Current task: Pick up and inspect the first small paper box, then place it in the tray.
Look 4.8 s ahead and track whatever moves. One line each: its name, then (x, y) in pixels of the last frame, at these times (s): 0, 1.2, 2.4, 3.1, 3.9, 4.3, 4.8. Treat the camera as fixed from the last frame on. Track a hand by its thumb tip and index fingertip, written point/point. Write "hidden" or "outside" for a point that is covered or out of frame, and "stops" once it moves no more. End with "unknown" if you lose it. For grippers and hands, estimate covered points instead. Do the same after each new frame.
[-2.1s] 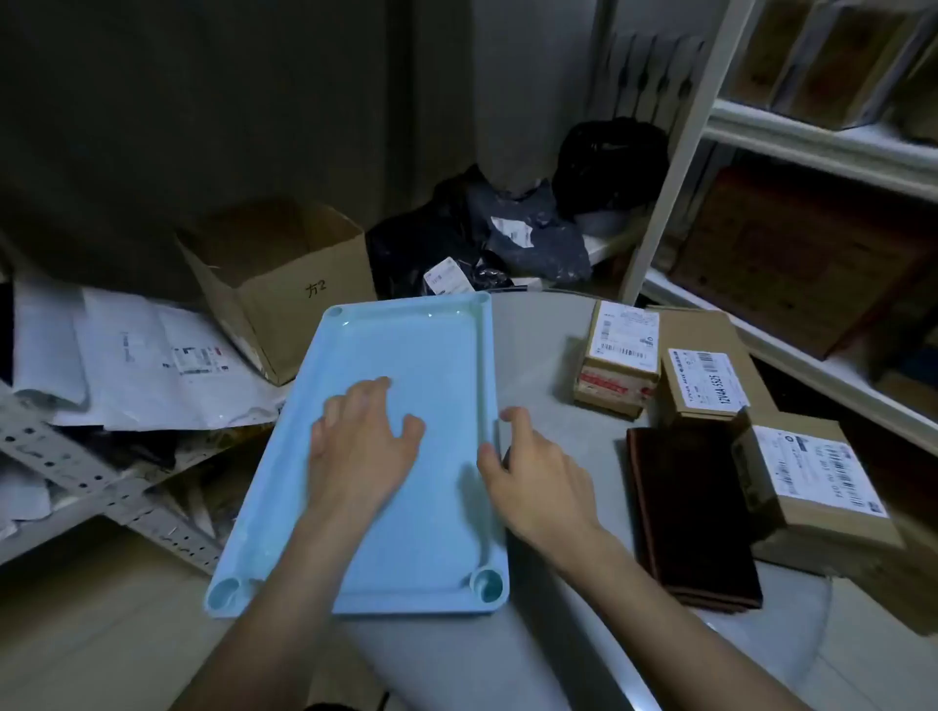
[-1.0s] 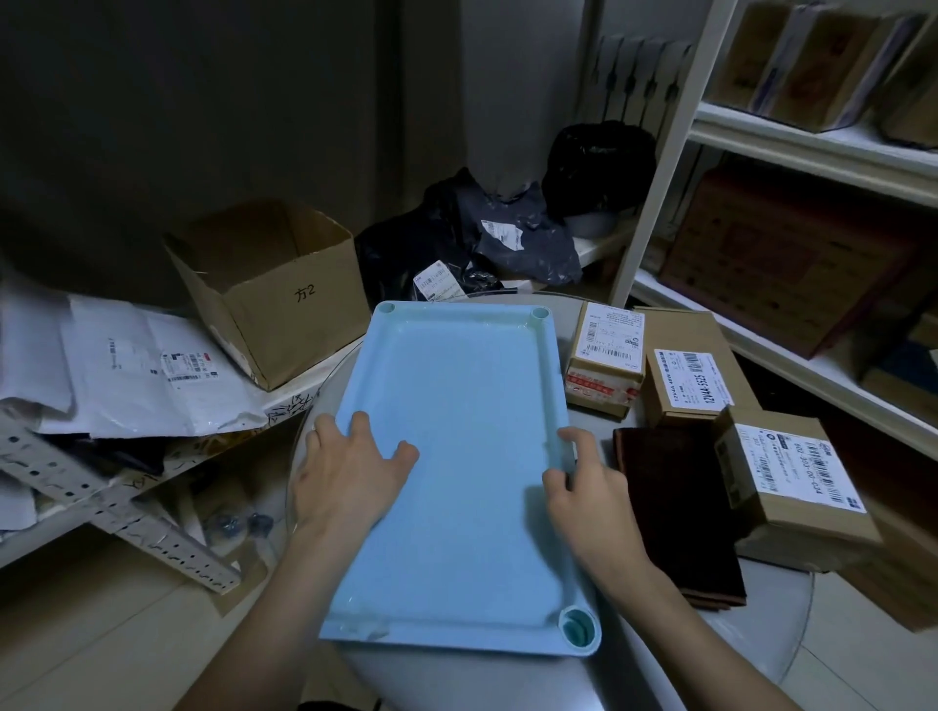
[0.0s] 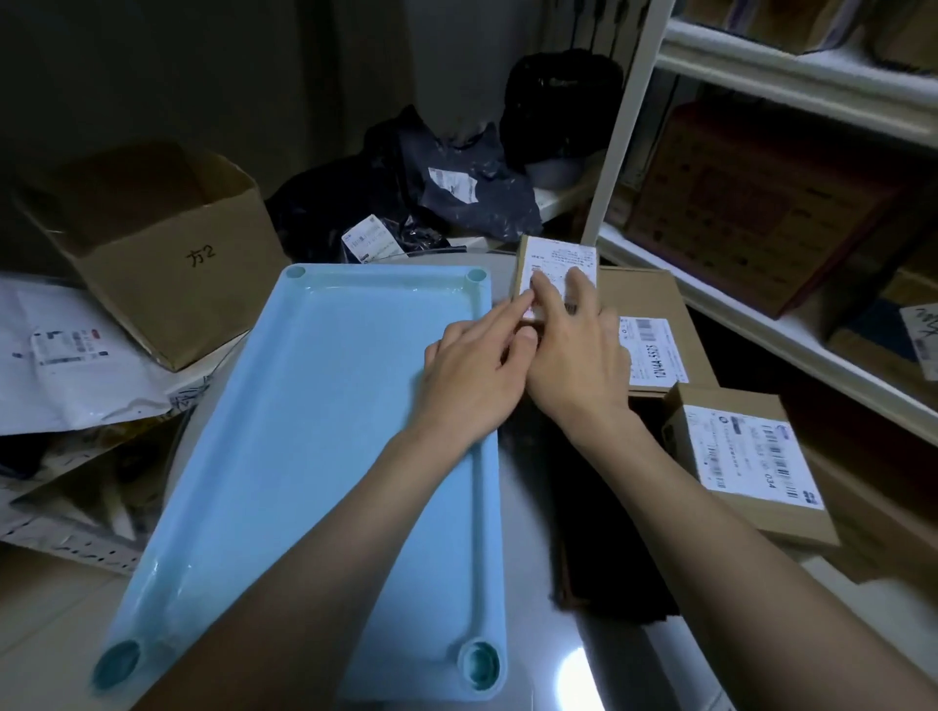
small box with red-printed tape: (554, 286) (385, 415) (377, 423) (374, 421) (340, 403) (348, 402) (325, 402)
left hand: (523, 324)/(531, 281) (307, 368)/(367, 431) (282, 428)/(301, 362) (225, 401)/(321, 400) (249, 397)/(285, 402) (247, 388)/(302, 353) (211, 393)/(309, 374)
right hand: (525, 328)/(539, 271) (413, 453)/(444, 327) (449, 383)/(441, 344) (448, 403)/(469, 365) (440, 467)/(454, 386) (406, 506)/(435, 391) (411, 518)/(437, 385)

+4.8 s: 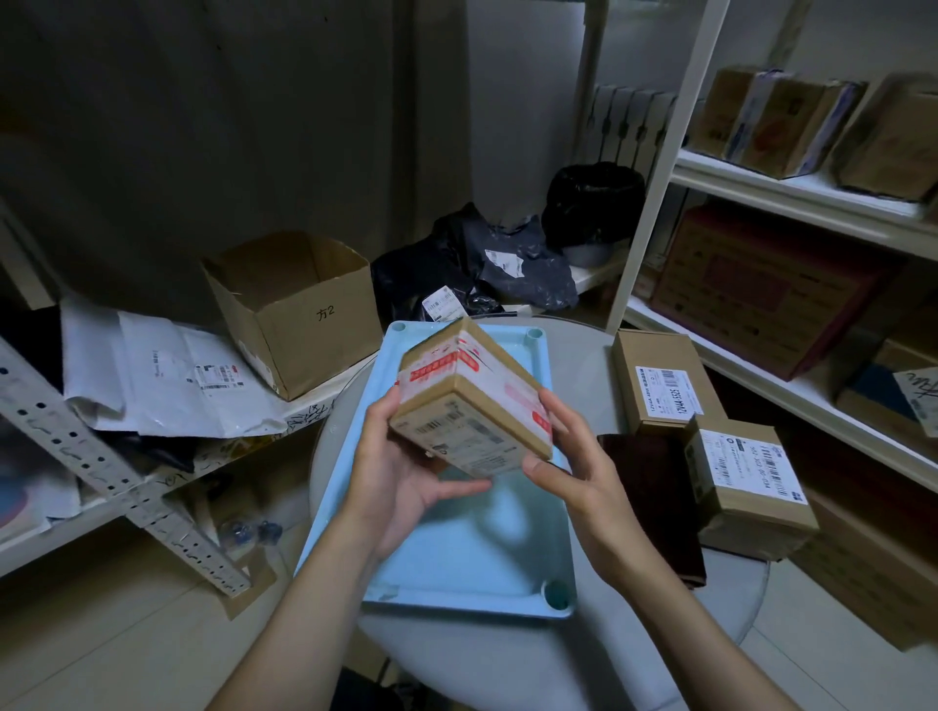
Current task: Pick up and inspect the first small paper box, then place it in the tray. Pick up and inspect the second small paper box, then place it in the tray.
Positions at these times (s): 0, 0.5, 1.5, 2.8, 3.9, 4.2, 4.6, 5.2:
small box with red-printed tape: (469, 399) (483, 403) (484, 406) (483, 414) (493, 372) (511, 354) (507, 364) (511, 340)
small brown box with clear tape: (746, 485) (746, 485) (746, 485) (746, 485) (746, 485) (746, 485) (746, 485) (750, 456)
left hand: (407, 389)/(455, 384) (404, 393)/(433, 380) (417, 411)/(418, 394) (430, 454)/(418, 386) (467, 343)/(457, 313) (500, 331)/(494, 298) (505, 313)/(496, 294) (729, 446)/(716, 422)
right hand: (521, 471)/(534, 394) (523, 467)/(546, 392) (534, 465)/(547, 424) (537, 460)/(547, 412) (515, 431)/(539, 383) (528, 393)/(537, 377) (541, 401)/(547, 375) (697, 465)/(704, 428)

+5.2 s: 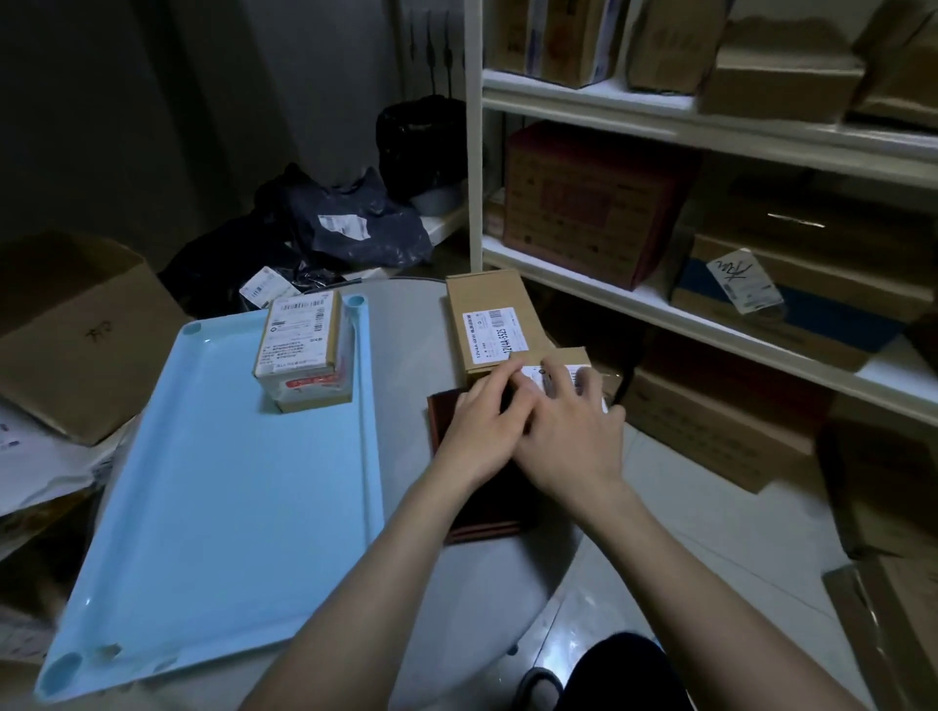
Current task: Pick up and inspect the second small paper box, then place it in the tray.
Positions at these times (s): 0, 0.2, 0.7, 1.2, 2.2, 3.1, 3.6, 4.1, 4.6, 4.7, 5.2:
small brown box with clear tape: (560, 384) (563, 372) (364, 394) (309, 408) (279, 371) (285, 371) (256, 379) (280, 389) (279, 424) (280, 430) (281, 400)
left hand: (530, 382)/(527, 358) (512, 354)/(502, 332) (307, 379)/(292, 335) (209, 384)/(219, 363) (183, 390)/(199, 367) (210, 402)/(209, 375) (158, 400)/(228, 372) (198, 402)/(231, 396) (149, 393)/(242, 386) (129, 402)/(253, 419) (158, 404)/(227, 386)
right hand: (507, 409)/(514, 367) (535, 381)/(552, 325) (422, 400)/(379, 386) (351, 413)/(290, 412) (345, 394)/(349, 366) (366, 390)/(352, 348) (286, 424)/(293, 362) (304, 414)/(302, 360) (319, 414)/(311, 380) (327, 407)/(311, 394) (334, 395)/(322, 414)

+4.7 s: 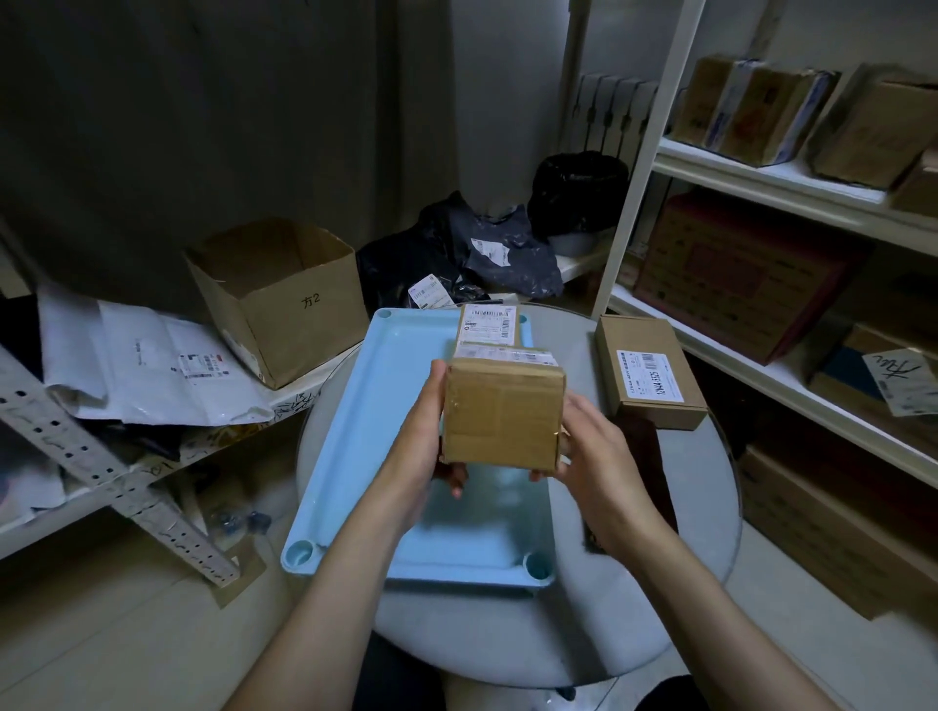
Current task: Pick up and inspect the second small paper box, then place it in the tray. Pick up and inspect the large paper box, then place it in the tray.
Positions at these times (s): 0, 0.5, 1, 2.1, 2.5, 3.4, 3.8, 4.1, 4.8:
small brown box with clear tape: (503, 408) (504, 384) (485, 393) (505, 423) (470, 430) (488, 421) (481, 410) stops
large flat cardboard box: (649, 372) (649, 372) (649, 372) (649, 372) (649, 372) (649, 372) (649, 372) (657, 363) (660, 325)
left hand: (441, 357)/(494, 393) (442, 364)/(474, 363) (412, 374)/(433, 372) (431, 392)/(439, 371) (393, 382)/(429, 387) (476, 387)/(457, 396) (587, 374)/(589, 343) (645, 389)/(631, 375) (657, 337)/(639, 316)
right hand: (552, 398)/(532, 385) (561, 390)/(542, 403) (548, 439)/(562, 367) (584, 390)/(543, 399) (550, 426)/(507, 459) (513, 470)/(521, 436) (583, 445)/(582, 427) (634, 405)/(647, 378) (666, 351)/(675, 336)

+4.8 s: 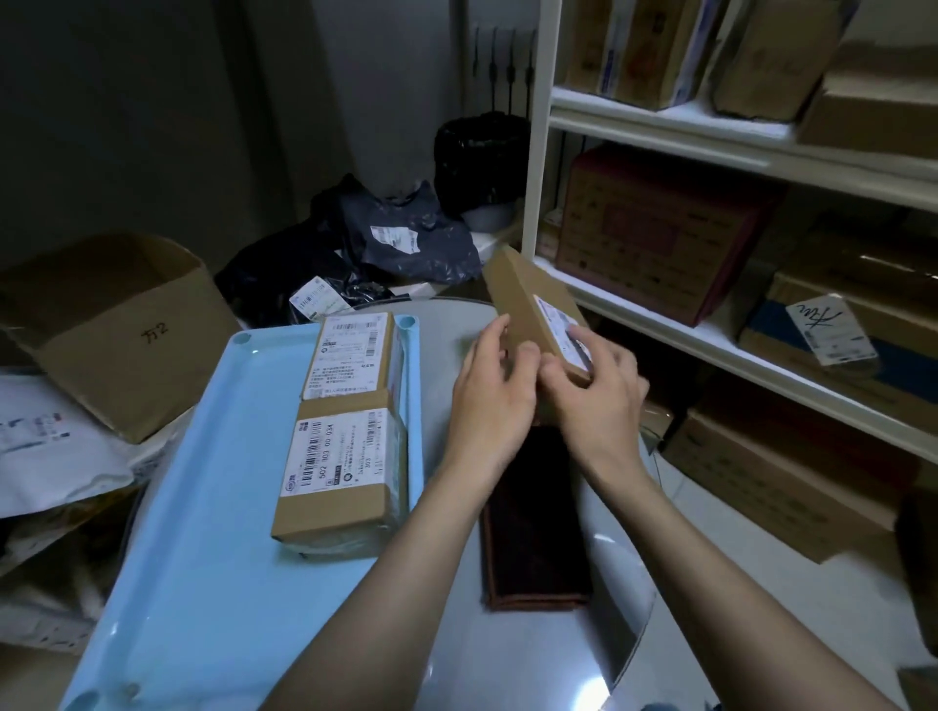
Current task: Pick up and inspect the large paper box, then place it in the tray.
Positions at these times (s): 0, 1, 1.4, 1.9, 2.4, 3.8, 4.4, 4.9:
large flat cardboard box: (542, 320) (334, 546) (353, 570) (349, 552) (326, 553) (287, 576) (270, 577) (256, 565)
left hand: (532, 340)/(516, 311) (268, 474)/(272, 417) (246, 501)/(276, 440) (234, 532)/(300, 500) (204, 527)/(228, 455) (204, 592)/(213, 496) (194, 566)/(206, 485) (193, 576)/(239, 501)
right hand: (546, 356)/(563, 329) (413, 566)/(423, 493) (433, 572)/(437, 518) (438, 560)/(440, 500) (416, 548)/(423, 479) (396, 578)/(379, 487) outside/(365, 490) (360, 613)/(287, 584)

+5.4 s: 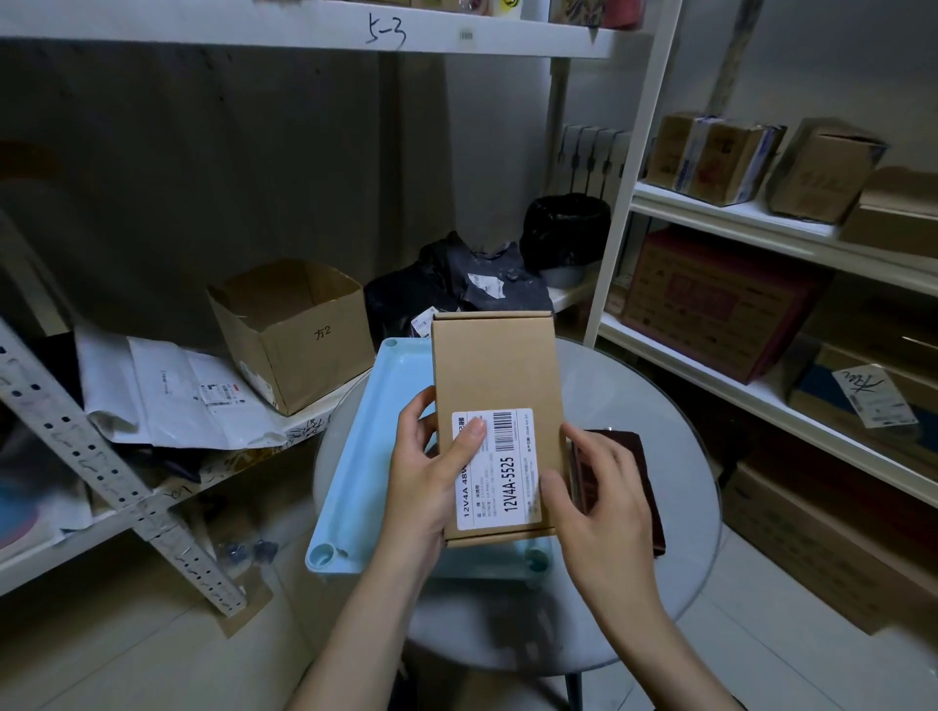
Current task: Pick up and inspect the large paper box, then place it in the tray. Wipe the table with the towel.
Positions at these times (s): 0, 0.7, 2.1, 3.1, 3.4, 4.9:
large flat cardboard box: (498, 425) (551, 426) (477, 366) (481, 374) stops
dark brown folded towel: (633, 484) (633, 484) (633, 484) (613, 477) (602, 484) (628, 484)
left hand: (484, 423)/(446, 390) (490, 431)/(472, 395) (442, 367)/(458, 373) (519, 499)/(515, 501) (533, 512)/(523, 522) (531, 507)/(518, 523)
right hand: (548, 471)/(566, 420) (622, 437)/(542, 431) (489, 419)/(508, 362) (581, 503)/(591, 466) (586, 531)/(577, 492) (617, 486)/(618, 453)

